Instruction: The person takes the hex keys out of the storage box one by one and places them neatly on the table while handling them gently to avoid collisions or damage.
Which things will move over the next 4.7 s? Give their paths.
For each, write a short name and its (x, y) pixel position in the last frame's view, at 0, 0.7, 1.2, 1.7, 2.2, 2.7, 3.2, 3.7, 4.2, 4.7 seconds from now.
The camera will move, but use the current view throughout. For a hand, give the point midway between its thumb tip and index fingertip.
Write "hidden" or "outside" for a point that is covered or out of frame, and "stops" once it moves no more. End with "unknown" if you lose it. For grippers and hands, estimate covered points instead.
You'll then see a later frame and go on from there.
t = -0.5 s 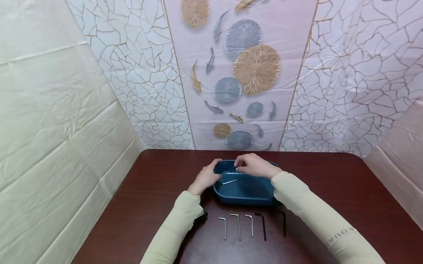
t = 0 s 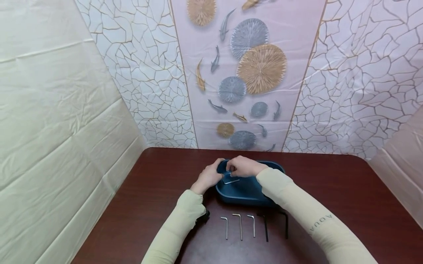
silver hex key: (231, 182) (231, 182) (228, 182) (229, 183) (231, 184) (232, 178) (236, 170) (240, 169) (251, 171) (267, 175)
right hand: (233, 172) (232, 181) (232, 185) (234, 186) (236, 186) (236, 180) (239, 173) (241, 171) (251, 169) (263, 170)

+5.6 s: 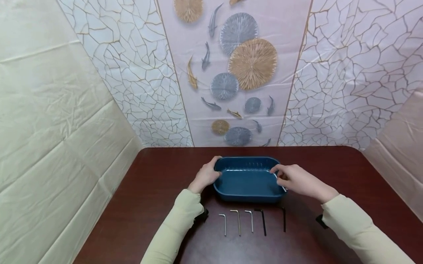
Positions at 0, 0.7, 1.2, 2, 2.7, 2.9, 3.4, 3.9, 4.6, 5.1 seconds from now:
silver hex key: (280, 182) (288, 190) (291, 200) (295, 207) (294, 211) stops
right hand: (276, 176) (285, 183) (288, 193) (293, 199) (292, 202) stops

